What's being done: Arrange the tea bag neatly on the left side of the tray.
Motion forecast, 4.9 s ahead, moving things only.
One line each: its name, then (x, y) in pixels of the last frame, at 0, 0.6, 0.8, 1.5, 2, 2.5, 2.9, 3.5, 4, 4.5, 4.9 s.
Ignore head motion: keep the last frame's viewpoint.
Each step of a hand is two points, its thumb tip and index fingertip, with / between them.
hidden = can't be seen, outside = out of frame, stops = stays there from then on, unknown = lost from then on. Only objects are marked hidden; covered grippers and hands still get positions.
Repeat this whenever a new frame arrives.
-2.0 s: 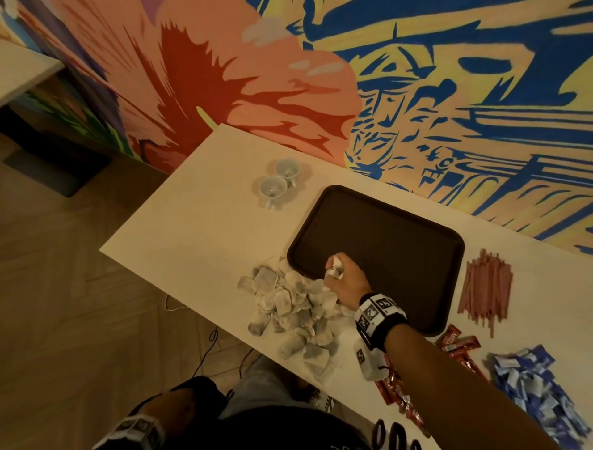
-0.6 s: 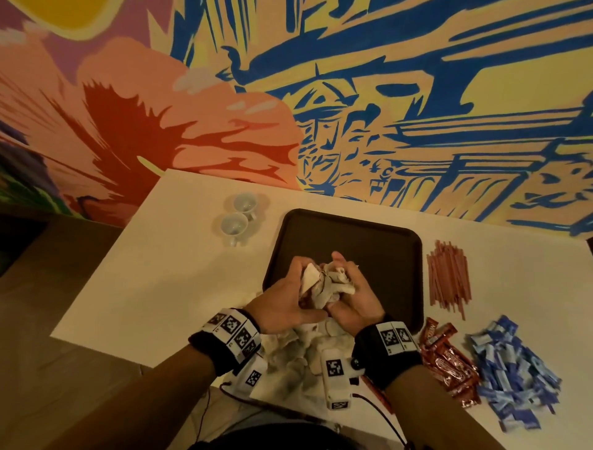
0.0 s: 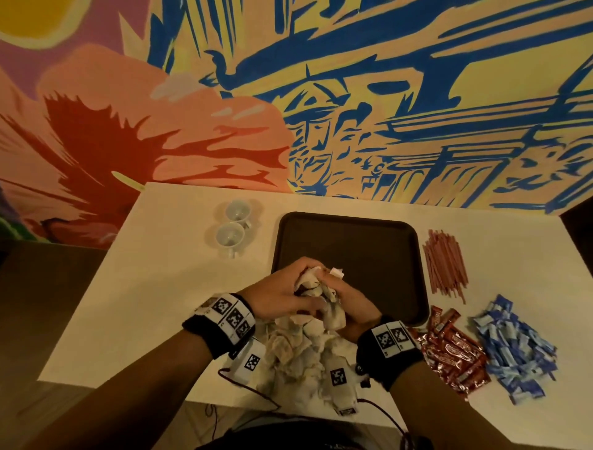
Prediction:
bunch of white tea bags: (322, 295) (356, 289) (378, 292) (416, 259) (343, 233) (339, 233) (347, 240) (345, 237) (346, 236) (342, 229) (342, 232)
white tea bag: hidden hidden (336, 259) (309, 241) (313, 217) (301, 213) (289, 216) (294, 214) (294, 214) hidden hidden
left hand: (325, 302)/(326, 268) (346, 276)/(345, 267) (349, 257)/(359, 271) (311, 226)/(319, 227) (315, 206)/(315, 204) (299, 209)/(301, 206) (289, 211)/(293, 212) (293, 206)/(298, 207) (293, 219)/(297, 207) (316, 200)/(320, 189) (333, 216)/(337, 212)
right hand: (318, 270)/(299, 277) (340, 279)/(333, 275) (358, 279)/(356, 276) (398, 241)/(404, 241) (319, 228)/(324, 217) (320, 229)/(326, 225) (330, 237)/(337, 233) (331, 233)/(336, 229) (331, 231)/(338, 227) (329, 225)/(330, 219) (325, 227)/(326, 219)

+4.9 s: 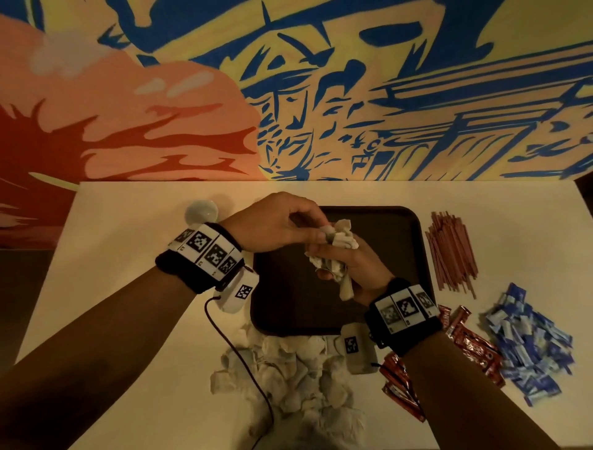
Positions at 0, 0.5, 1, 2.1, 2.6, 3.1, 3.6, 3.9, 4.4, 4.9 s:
bunch of white tea bags: (335, 252) (352, 273) (347, 273) (346, 331) (358, 346) (369, 360) (344, 297) (338, 263) (336, 257) (335, 266)
white tea bag: (327, 231) (330, 235) (310, 251) (282, 337) (324, 349) (338, 388) (245, 261) (255, 223) (271, 215) (272, 220)
left hand: (322, 236)/(327, 227) (319, 220)/(321, 223) (304, 242)/(309, 243) (289, 326)/(295, 315) (318, 325)/(321, 322) (327, 342)/(327, 340) (248, 259)/(246, 244) (256, 218)/(262, 210) (269, 209)/(273, 201) (276, 202)/(276, 189)
right hand: (312, 247)/(312, 235) (327, 267)/(326, 249) (321, 264)/(332, 250) (316, 327)/(319, 309) (326, 349)/(344, 332) (334, 364)/(352, 339) (315, 295)/(326, 279) (315, 254)/(323, 243) (317, 251)/(317, 240) (317, 260)/(319, 244)

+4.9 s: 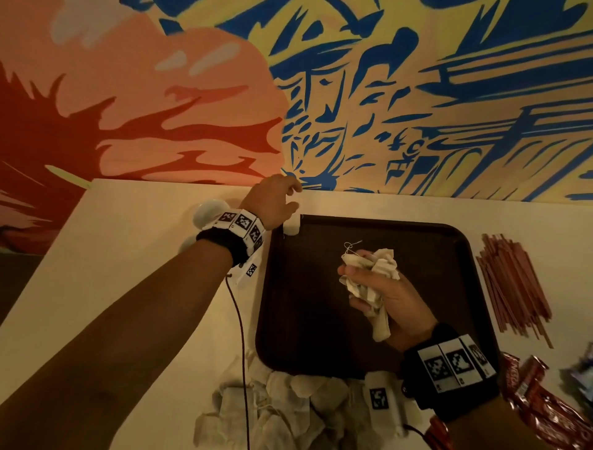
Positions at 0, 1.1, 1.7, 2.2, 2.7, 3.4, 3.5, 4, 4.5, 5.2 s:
bunch of white tea bags: (370, 281) (375, 325) (376, 333) (364, 315) (362, 297) (365, 278) (364, 277) (362, 278) (370, 296) (379, 329)
white tea bag: hidden (360, 339) (357, 414) (340, 335) (303, 233) (291, 234) (291, 231) (292, 241) stops
left hand: (297, 205)/(298, 192) (335, 290)/(337, 274) (317, 282)/(335, 278) (298, 247)/(313, 241) (298, 192)/(303, 189) (292, 219)/(297, 220) (292, 213)/(297, 215) (304, 213)/(308, 204) (385, 382)/(368, 347) (323, 315)/(329, 308)
right hand: (348, 270)/(349, 253) (351, 305)/(348, 295) (368, 281)/(325, 294) (341, 286)/(328, 277) (345, 266)/(341, 263) (350, 248)/(350, 252) (349, 247)/(348, 252) (355, 241)/(343, 250) (368, 261)/(350, 273) (368, 287)/(339, 295)

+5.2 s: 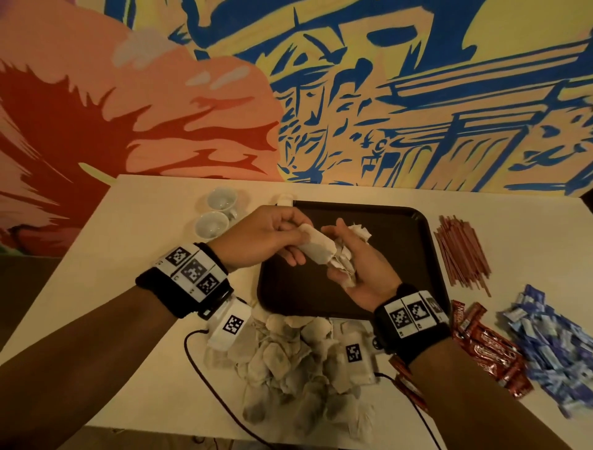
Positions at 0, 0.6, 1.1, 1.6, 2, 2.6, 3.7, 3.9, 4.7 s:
bunch of white tea bags: (347, 253) (348, 245) (374, 235) (349, 234) (333, 234) (328, 236) (352, 228) (351, 225) (338, 214)
white tea bag: (316, 244) (304, 236) (288, 225) (280, 210) (300, 214) (293, 219) (284, 216) (286, 215) (285, 211)
left hand: (307, 236)/(311, 234) (298, 247)/(306, 229) (289, 233)/(294, 221) (284, 221)/(284, 204) (293, 201)/(299, 199) (294, 199)/(297, 200) (279, 207)/(284, 208) (281, 209)/(286, 207) (279, 195)/(283, 192)
right hand: (338, 222)/(319, 234) (324, 235)/(324, 238) (362, 209)/(361, 218) (330, 219)/(325, 220) (310, 225)/(311, 225) (308, 224)/(304, 224) (336, 221)/(334, 218) (336, 218)/(334, 215) (326, 200)/(323, 204)

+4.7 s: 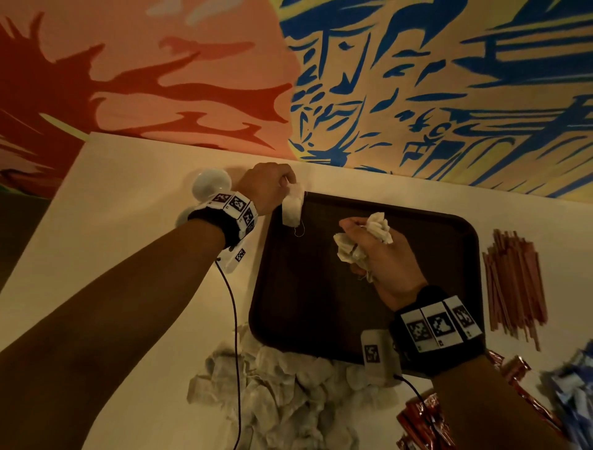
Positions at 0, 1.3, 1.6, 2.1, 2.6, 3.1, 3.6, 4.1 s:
bunch of white tea bags: (361, 243) (337, 397) (344, 420) (366, 419) (361, 416) (352, 383) (392, 328) (385, 289)
white tea bag: hidden (291, 360) (290, 391) (302, 402) (302, 395) (297, 375) (281, 215) (292, 235)
left hand: (286, 188)/(292, 183) (292, 339)/(288, 327) (291, 378)/(297, 375) (290, 396)/(305, 378) (290, 395)/(295, 377) (295, 375)/(302, 355) (279, 204)/(284, 200) (288, 223)/(291, 221)
right hand: (348, 221)/(342, 223) (295, 398)/(303, 346) (293, 433)/(295, 387) (318, 406)/(316, 391) (305, 415)/(316, 399) (302, 393)/(316, 371) (364, 312)/(359, 312) (362, 270)/(358, 268)

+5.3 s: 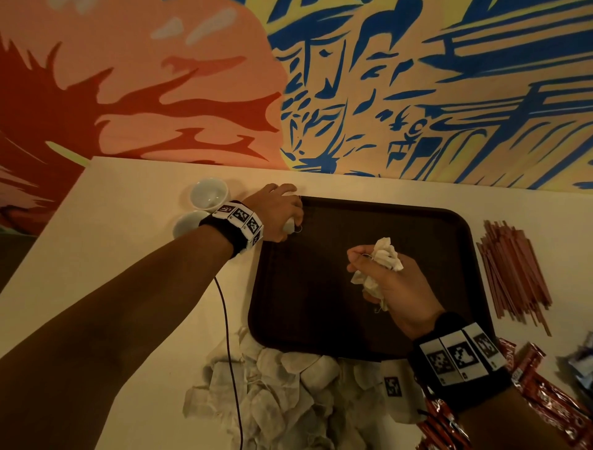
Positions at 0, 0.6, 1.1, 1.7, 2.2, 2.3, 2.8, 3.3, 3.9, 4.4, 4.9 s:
bunch of white tea bags: (376, 268) (379, 268) (377, 269) (382, 266) (382, 267) (384, 266) (385, 295) (394, 352) (423, 344) (402, 341) (386, 340)
white tea bag: hidden hidden hidden hidden hidden hidden hidden (387, 316) (365, 312) (340, 315) (320, 341)
left hand: (284, 239)/(297, 224) (300, 214)/(290, 187) (297, 226)/(268, 192) (304, 200)/(275, 185) (303, 201)/(277, 185) (304, 201)/(272, 181) (365, 263)/(367, 242) (398, 329)/(398, 309) (356, 320)/(362, 301) (332, 307)/(336, 281) (322, 341)/(330, 334)
right hand: (354, 251)/(350, 252) (357, 251)/(353, 251) (354, 252)/(350, 252) (361, 250)/(357, 250) (361, 249)/(356, 249) (365, 248)/(357, 248) (413, 236)/(354, 267) (417, 277)/(346, 299) (396, 309)/(376, 306) (362, 328)/(356, 308) (341, 348)/(340, 327)

